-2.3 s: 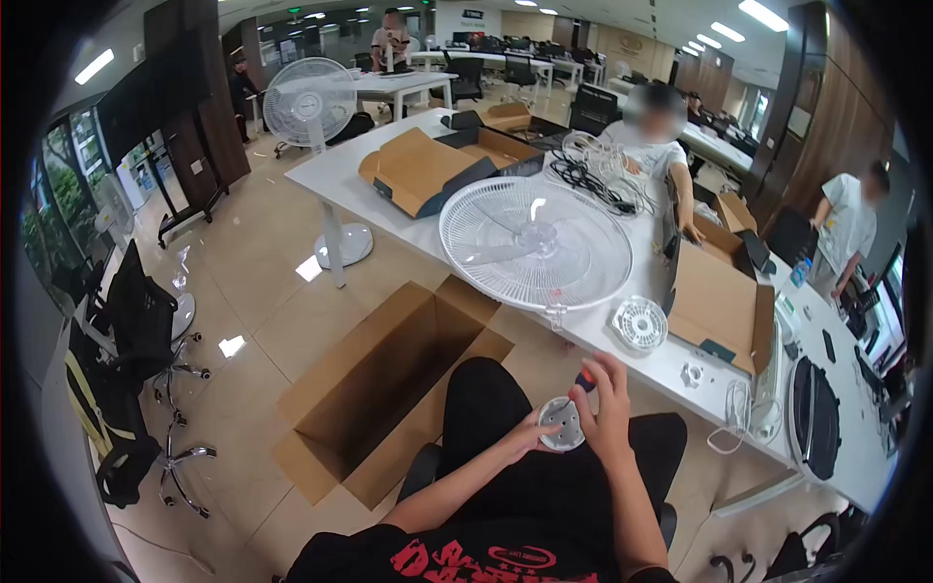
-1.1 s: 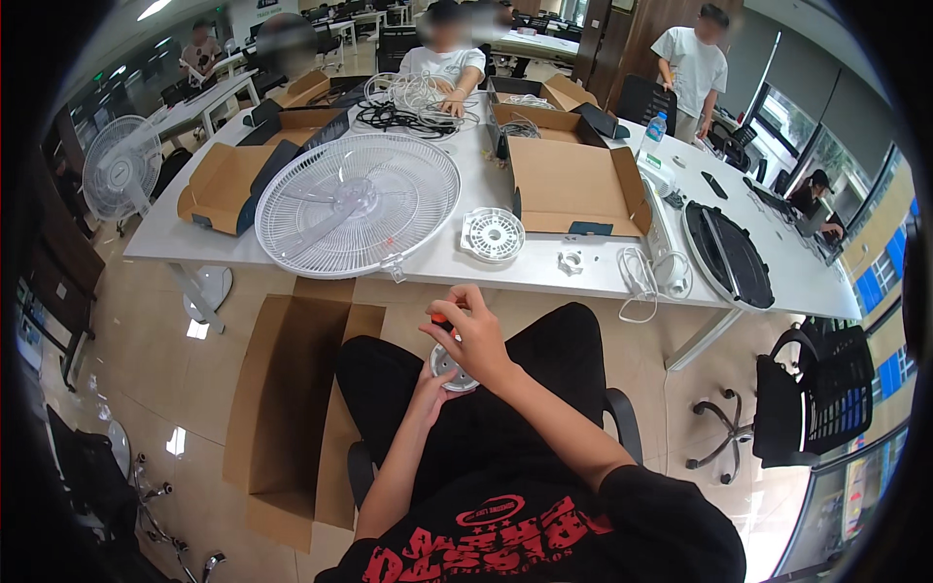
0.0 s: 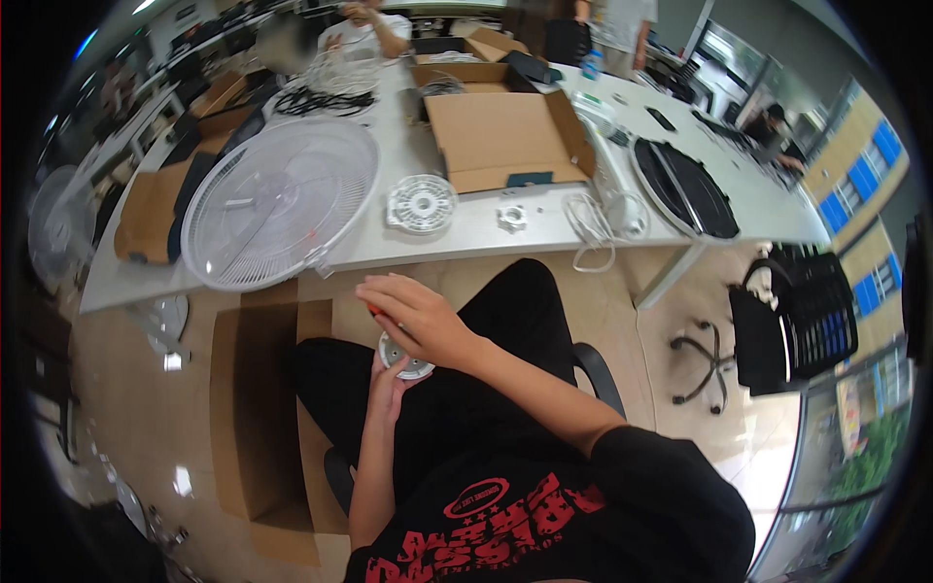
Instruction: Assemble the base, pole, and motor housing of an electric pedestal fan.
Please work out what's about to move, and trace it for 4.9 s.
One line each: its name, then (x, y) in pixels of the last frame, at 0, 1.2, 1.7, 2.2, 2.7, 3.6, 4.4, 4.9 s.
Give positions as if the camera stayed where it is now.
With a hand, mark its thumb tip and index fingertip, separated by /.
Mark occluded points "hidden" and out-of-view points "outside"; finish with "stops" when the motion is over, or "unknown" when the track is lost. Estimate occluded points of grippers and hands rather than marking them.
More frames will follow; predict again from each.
round white and gray motor cover: (405, 357) (378, 369) (381, 368) (411, 351) stops
orange and blue screwdriver: (379, 316) (358, 320) (380, 321) (389, 309) (388, 306) (382, 307) stops
left hand: (406, 355)/(392, 331) (388, 357)/(391, 344) (385, 357)/(386, 343) (390, 348)/(395, 334) (400, 352)/(398, 334) (408, 358)/(398, 337) stops
right hand: (372, 318)/(358, 294) (352, 345)/(345, 322) (382, 334)/(375, 311) (400, 306)/(378, 280) (393, 305)/(383, 283) (388, 305)/(371, 279) (389, 308)/(374, 287) (389, 317)/(378, 299)

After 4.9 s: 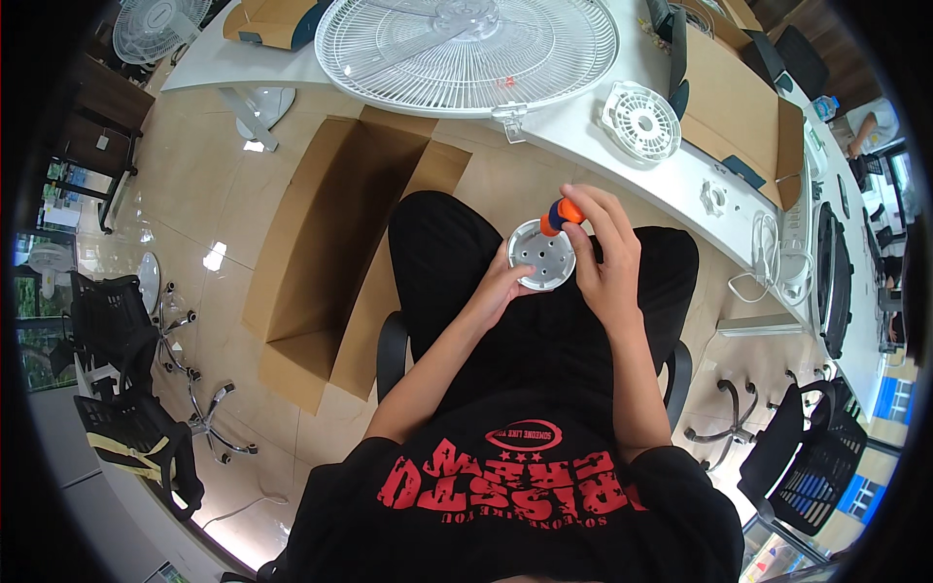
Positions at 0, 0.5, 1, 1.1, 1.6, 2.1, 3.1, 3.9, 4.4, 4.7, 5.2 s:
round white and gray motor cover: (541, 255) (539, 254) (534, 253) (534, 254) (532, 254) (534, 257) (584, 265) (667, 338) (676, 376) (672, 388) (668, 397)
orange and blue screwdriver: (557, 219) (557, 218) (559, 218) (559, 223) (587, 213) (692, 312) (683, 295) (759, 330) (703, 342) (668, 321) (679, 325)
left hand: (532, 269)/(529, 230) (532, 267)/(528, 229) (529, 267)/(525, 227) (528, 267)/(526, 229) (524, 267)/(523, 231) (525, 271)/(522, 237) (573, 276)/(578, 242) (661, 341)/(670, 322) (668, 371)/(676, 358) (670, 379)/(680, 372) (664, 391)/(676, 382)
right hand: (561, 226)/(563, 201) (555, 229)/(568, 194) (563, 231)/(561, 197) (561, 232)/(561, 200) (595, 224)/(626, 166) (733, 264)/(703, 260) (722, 244)/(705, 259) (753, 298)/(748, 298) (678, 272)/(716, 245) (677, 264)/(709, 240) (685, 266)/(712, 238)

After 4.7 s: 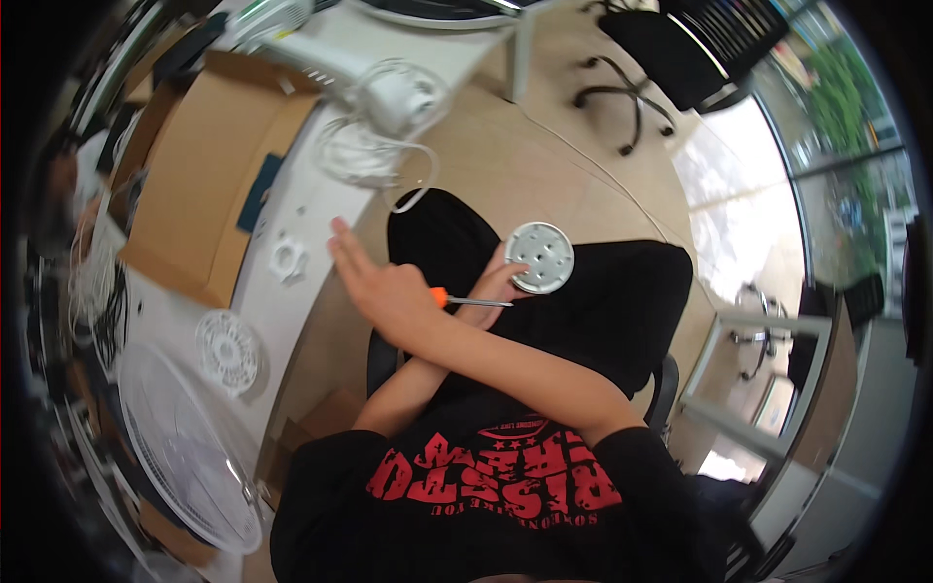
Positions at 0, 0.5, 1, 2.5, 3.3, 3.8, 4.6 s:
round white and gray motor cover: (539, 258) (551, 256) (520, 246) (433, 284) (433, 284) (434, 283) (445, 273)
orange and blue screwdriver: (440, 297) (448, 281) (384, 269) (335, 237) (332, 214) (301, 198) (301, 198)
left hand: (525, 266)/(525, 236) (540, 270)/(539, 235) (503, 264)/(509, 239) (429, 304)/(413, 271) (429, 304)/(414, 272) (431, 301)/(416, 270) (437, 289)/(419, 267)
right hand: (372, 285)/(344, 239) (377, 271)/(343, 234) (404, 258)/(351, 229) (362, 245)/(356, 216) (360, 217)/(354, 187) (400, 238)/(391, 214) (469, 234)/(447, 249)

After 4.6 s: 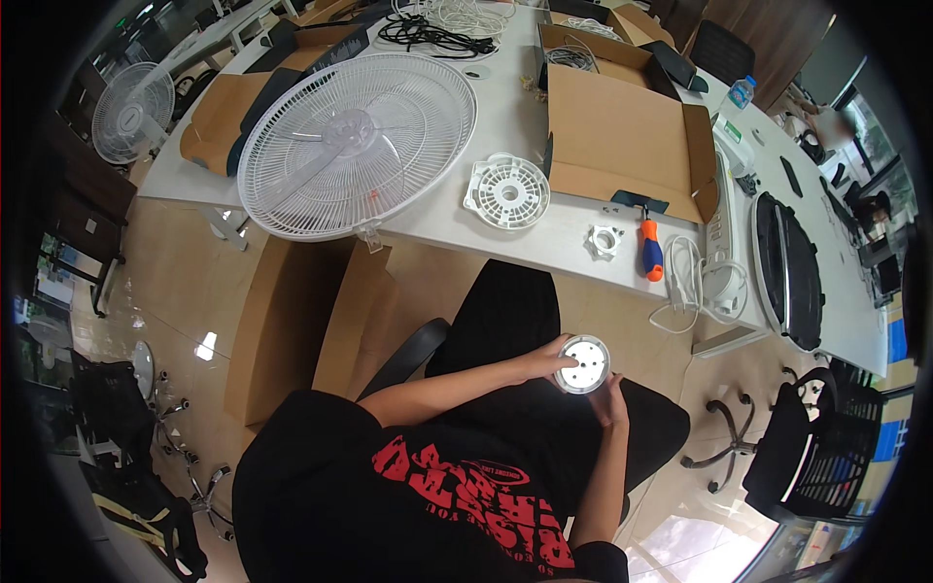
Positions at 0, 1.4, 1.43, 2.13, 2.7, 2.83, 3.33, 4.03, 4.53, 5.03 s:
round white and gray motor cover: (582, 364) (592, 363) (594, 365) (614, 452) (618, 426) (613, 401) (569, 336) (490, 305) (443, 311) (414, 321)
left hand: (579, 364)/(581, 342) (470, 235)/(527, 226) (469, 234)/(527, 225) (479, 236)/(527, 218) (528, 281)/(538, 235) (560, 312)/(576, 253) unknown
right hand: (619, 372)/(592, 357) (601, 362)/(599, 357) (603, 364)/(601, 359) (619, 458)/(621, 452) (624, 431)/(625, 424) (619, 404)/(621, 397) (575, 337)/(575, 327) (494, 302)/(490, 292) (444, 305)/(441, 297) (414, 314)/(410, 307)

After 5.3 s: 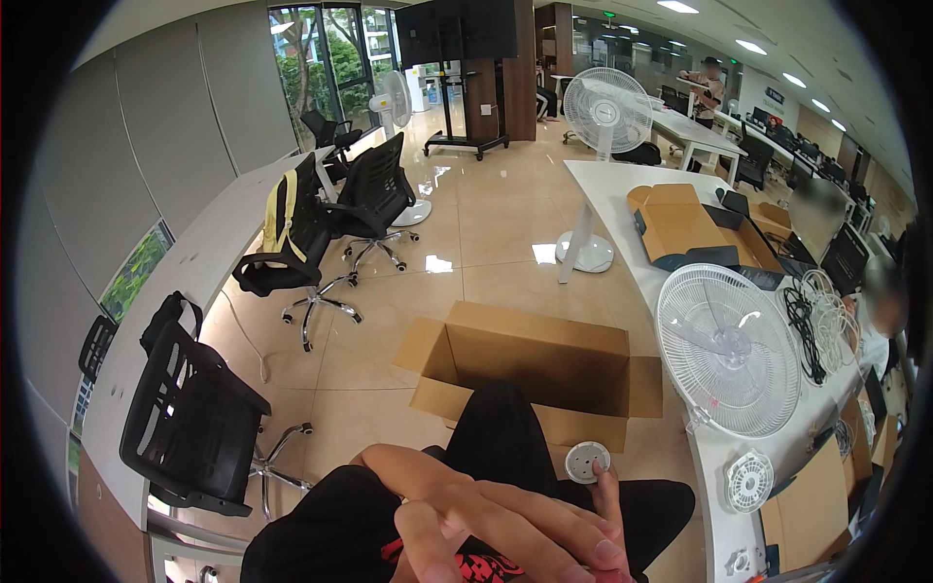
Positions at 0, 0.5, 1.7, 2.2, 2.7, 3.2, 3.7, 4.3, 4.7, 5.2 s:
round white and gray motor cover: (588, 462) (577, 455) (587, 445) (585, 446) (584, 445) (578, 443) (572, 441) (586, 470) (625, 490) (638, 565)
left hand: outside (374, 567)/(434, 517) outside outside outside (646, 466)/(672, 433) (670, 474)/(702, 446) (672, 453)/(695, 440) (671, 444)/(692, 431) (678, 441)/(696, 426)
right hand: (594, 462)/(595, 453) (583, 454)/(582, 447) (594, 443)/(598, 436) (591, 443)/(595, 437) (591, 443)/(595, 437) (587, 438)/(586, 432) (581, 438)/(579, 434) (602, 451)/(601, 448) (633, 490)/(636, 485) (644, 570)/(647, 567)

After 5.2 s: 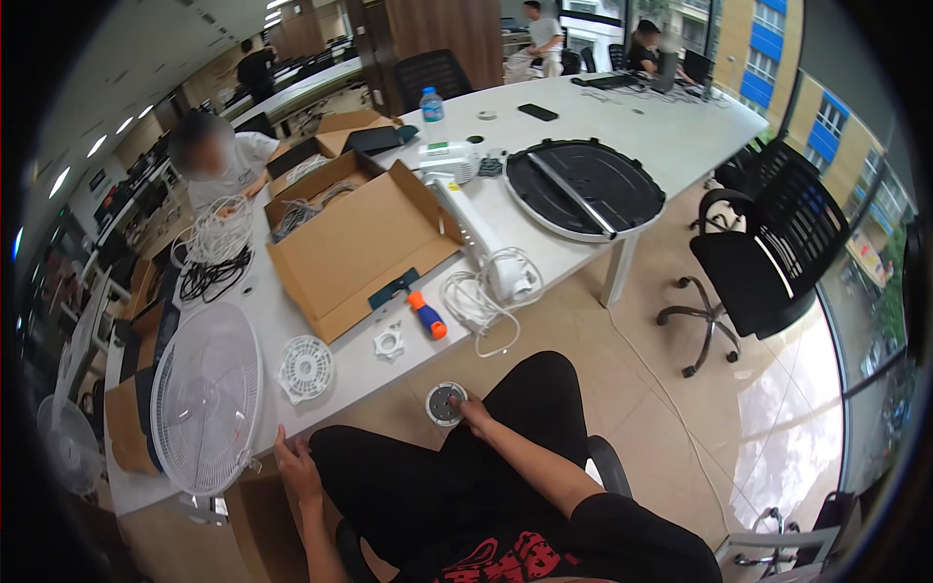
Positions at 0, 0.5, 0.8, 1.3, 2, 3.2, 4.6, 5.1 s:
round white and gray motor cover: (446, 404) (529, 398) (568, 406) (614, 433) (642, 486) (643, 535) (636, 497) (640, 500)
left hand: (296, 440)/(279, 424) (301, 433)/(277, 422) (322, 436)/(289, 422) (443, 416)/(445, 411) (498, 353)/(503, 347) (536, 361)/(539, 359) unknown
right hand: (448, 397)/(446, 391) (535, 393)/(533, 388) (576, 404)/(575, 400) (624, 431)/(624, 425) (654, 486)/(653, 479) (654, 539)/(653, 533) (644, 500)/(644, 493) (650, 503)/(651, 495)

